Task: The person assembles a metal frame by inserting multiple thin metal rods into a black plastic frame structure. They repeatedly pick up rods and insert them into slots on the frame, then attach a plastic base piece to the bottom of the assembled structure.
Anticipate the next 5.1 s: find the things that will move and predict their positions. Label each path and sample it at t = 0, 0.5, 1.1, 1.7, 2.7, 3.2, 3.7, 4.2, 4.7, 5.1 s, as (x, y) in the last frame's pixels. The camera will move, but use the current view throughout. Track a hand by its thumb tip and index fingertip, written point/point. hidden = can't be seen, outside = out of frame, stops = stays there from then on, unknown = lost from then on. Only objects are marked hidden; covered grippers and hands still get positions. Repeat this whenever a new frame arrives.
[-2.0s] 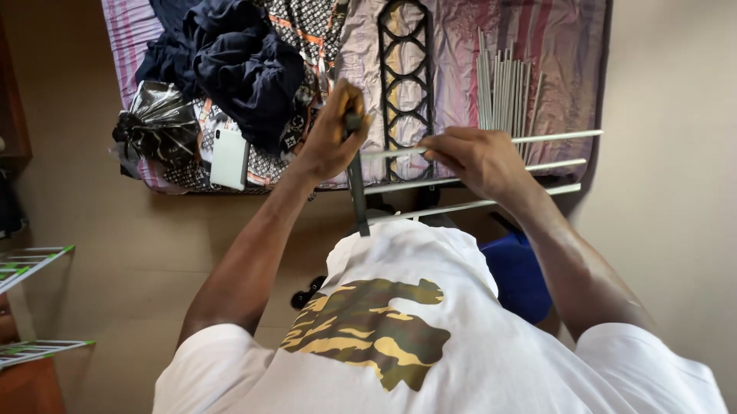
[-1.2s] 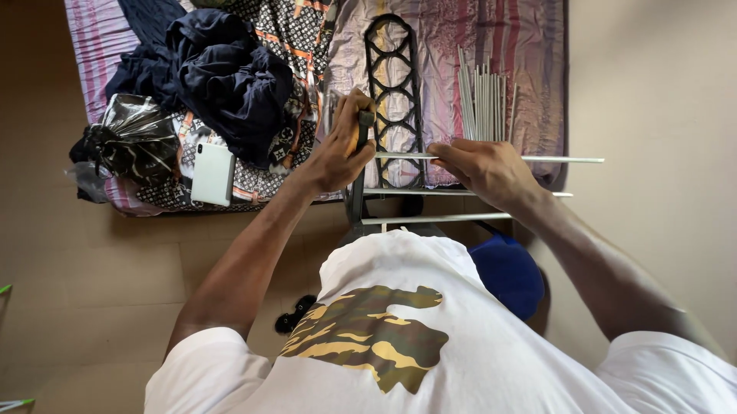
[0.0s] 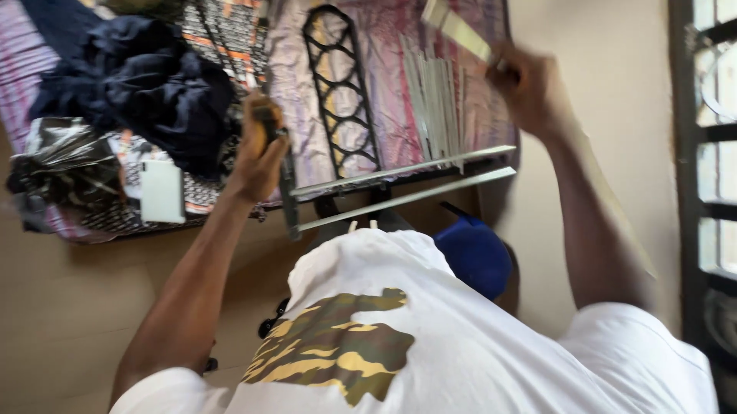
black plastic side panel with rings: (280, 161) (316, 166) (322, 174) (303, 167) (310, 126) (310, 120) (299, 109) (312, 109) (306, 108) (357, 119)
thin metal rod: (484, 52) (481, 143) (466, 123) hidden hidden hidden hidden hidden hidden hidden
thin metal rod: (403, 171) (412, 159) (409, 166) (413, 169) (409, 186) (399, 199) (404, 180) (411, 173) (466, 143) (485, 162)
thin metal rod: (407, 199) (424, 182) (421, 185) (417, 184) (404, 213) (381, 234) (384, 204) (393, 203) (401, 184) (433, 190)
left hand: (285, 144)/(277, 109) (307, 153)/(301, 132) (311, 163)/(306, 140) (305, 150)/(295, 118) (312, 142)/(335, 153) (317, 151)/(341, 151) (316, 140)/(335, 137) (328, 142)/(342, 138) (305, 129)/(325, 122) (366, 144)/(372, 143)
right hand: (489, 74)/(486, 58) (476, 133)/(478, 118) (466, 125)/(478, 110) (524, 86)/(523, 78) (361, 175)/(360, 163) (368, 190)/(360, 190) (366, 176)/(358, 162) (374, 171)/(362, 154) (461, 144)/(455, 137) (480, 144)/(480, 131)

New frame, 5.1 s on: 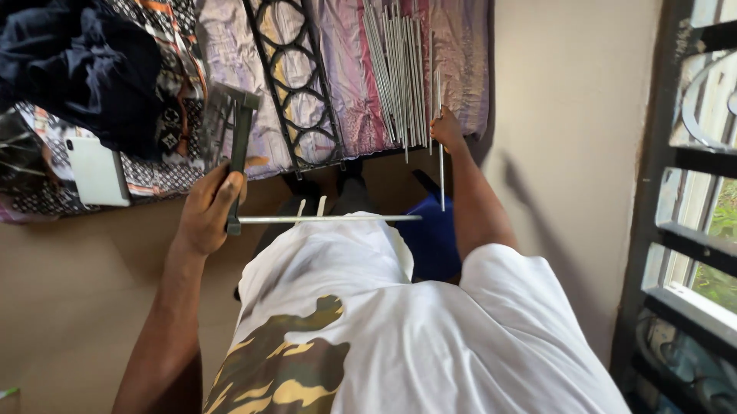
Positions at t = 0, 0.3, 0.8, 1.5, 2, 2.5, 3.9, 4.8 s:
black plastic side panel with rings: (228, 138) (243, 159) (193, 138) (172, 134) (175, 123) (155, 129) (237, 82) (218, 84)
thin metal rod: (441, 138) (426, 108) hidden hidden hidden hidden hidden hidden
thin metal rod: (329, 219) (338, 222) (312, 211) (280, 234) (267, 240) (281, 233) (410, 96) hidden
left hand: (236, 174)/(259, 161) (244, 180)/(264, 174) (209, 174)/(226, 176) (180, 156)/(206, 145) (176, 146)/(205, 133) (177, 151)/(205, 145) (321, 197)/(310, 185) (278, 216)/(276, 198)
right hand: (435, 118)/(439, 101) (419, 93)/(427, 76) (367, 95)/(353, 86) (260, 236)/(250, 232) (246, 238)/(240, 229) (255, 231)/(243, 212) (408, 91)/(417, 69) (298, 157)/(286, 156)

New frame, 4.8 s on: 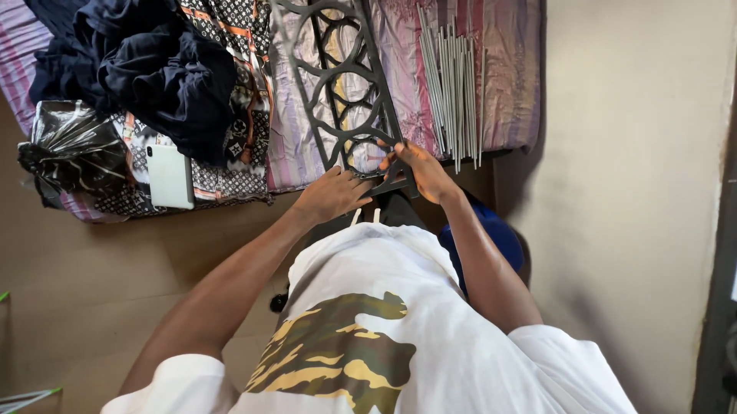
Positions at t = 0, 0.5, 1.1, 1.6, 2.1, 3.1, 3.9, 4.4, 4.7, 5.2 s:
black plastic side panel with rings: (336, 75) (342, 80) (308, 104) (307, 135) (312, 132) (317, 159) stops
thin metal rod: hidden hidden hidden hidden hidden hidden (374, 138) (344, 147) (350, 165) (357, 166)
left hand: (368, 202)/(367, 186) (350, 184)/(343, 159) (297, 163)/(290, 150) (286, 150)/(280, 142) (304, 150)/(292, 130) (391, 176)/(393, 171) (350, 169)/(354, 168) (352, 171)/(352, 169) (351, 167)/(350, 164) (359, 173)/(361, 166)
right hand: (399, 145)/(382, 147) (359, 169)/(362, 168) (353, 166)/(353, 158) (397, 149)/(400, 149) (406, 143)/(410, 142) (429, 119)/(437, 118) (401, 195)/(402, 202) (381, 208)/(379, 216) (379, 211)/(377, 219) (379, 203)/(369, 209)

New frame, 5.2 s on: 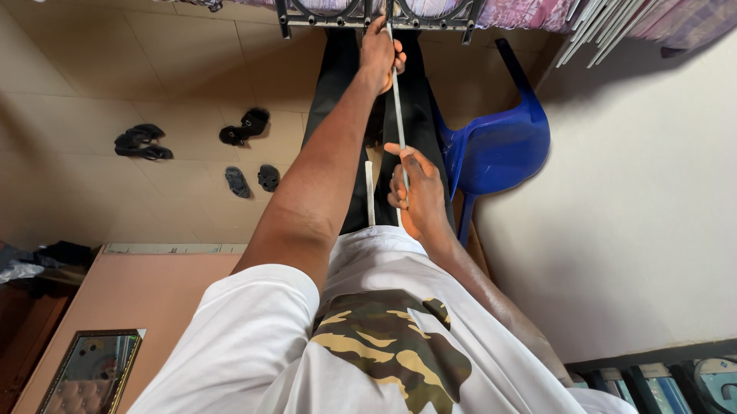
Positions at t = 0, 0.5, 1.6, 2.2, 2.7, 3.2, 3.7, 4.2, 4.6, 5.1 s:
thin metal rod: (398, 109) (407, 108) (407, 75) stops
thin metal rod: hidden hidden hidden (545, 57) (505, 88) (498, 98) (502, 87) (513, 68) (502, 65) (502, 65)
left hand: (384, 35)/(389, 18) (391, 36)/(396, 17) (366, 43)/(372, 37) (466, 54)/(456, 48) (471, 23)/(472, 30) (471, 26)/(477, 34) (467, 31)/(474, 36) (463, 35)/(469, 36) (458, 38)/(458, 34) (440, 55)/(438, 49)
right hand: (408, 153)/(387, 149) (414, 135)/(392, 131) outside (549, 142)/(558, 112) (535, 168)/(538, 132) (538, 168)/(539, 138) (551, 137)/(553, 105) (544, 122)/(548, 86) (616, 40)/(604, 41) outside

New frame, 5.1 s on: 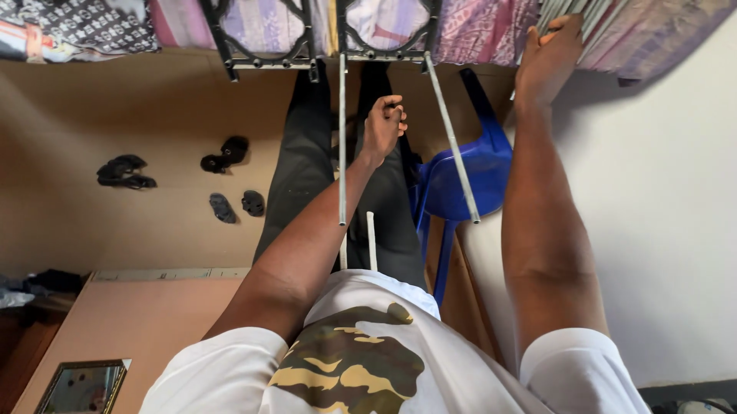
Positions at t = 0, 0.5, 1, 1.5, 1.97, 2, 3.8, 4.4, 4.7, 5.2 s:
thin metal rod: hidden (576, 27) (292, 157) (377, 120) (384, 122) (384, 121) (376, 130) stops
thin metal rod: hidden hidden hidden hidden hidden hidden hidden outside (429, 102) (366, 114)
left hand: (400, 106)/(400, 99) (380, 73)/(389, 73) (376, 68)/(386, 72) (379, 70)/(389, 72) (381, 69)/(392, 72) (381, 69)/(392, 72) (375, 78)/(394, 73) (402, 74)/(412, 68) (398, 60)/(405, 72) (402, 61)/(408, 64)
right hand: (530, 34)/(554, 22) (586, 74)/(588, 33) (411, 193)/(412, 161) (411, 179)/(410, 147) (424, 182)/(422, 146) (423, 182)/(421, 146) unknown

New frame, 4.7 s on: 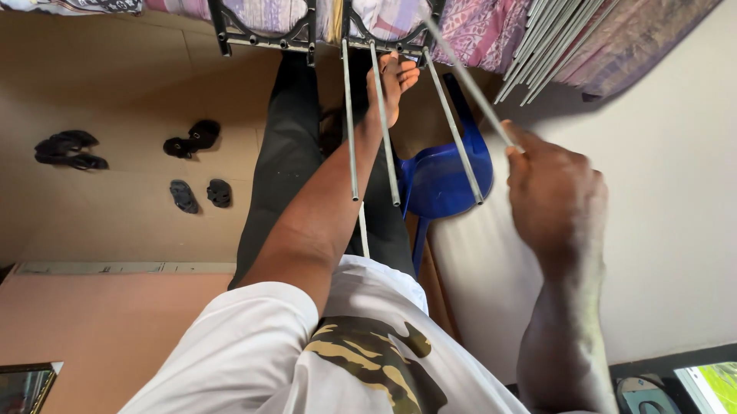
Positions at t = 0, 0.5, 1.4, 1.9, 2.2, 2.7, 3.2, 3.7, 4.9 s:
black plastic side panel with rings: (265, 23) (265, 23) (265, 23) (265, 23) (265, 23) (265, 23) outside outside (538, 337)
thin metal rod: (472, 86) (400, 94) (422, 92) (418, 96) (407, 105) (408, 158) stops
left hand: (393, 53)/(400, 65) (394, 55)/(400, 59) (395, 53)/(402, 57) (397, 53)/(407, 59) (398, 55)/(407, 61) (279, 79)/(277, 74) (301, 41)/(294, 30) outside (328, 174)/(339, 152)
right hand: (514, 149)/(508, 125) (449, 135)/(449, 121) (448, 136)/(447, 112) (431, 137)/(437, 137) (434, 143)/(435, 140) (443, 140)/(489, 100) (415, 156)/(453, 121) (415, 183)/(448, 154) (574, 309)/(533, 293)

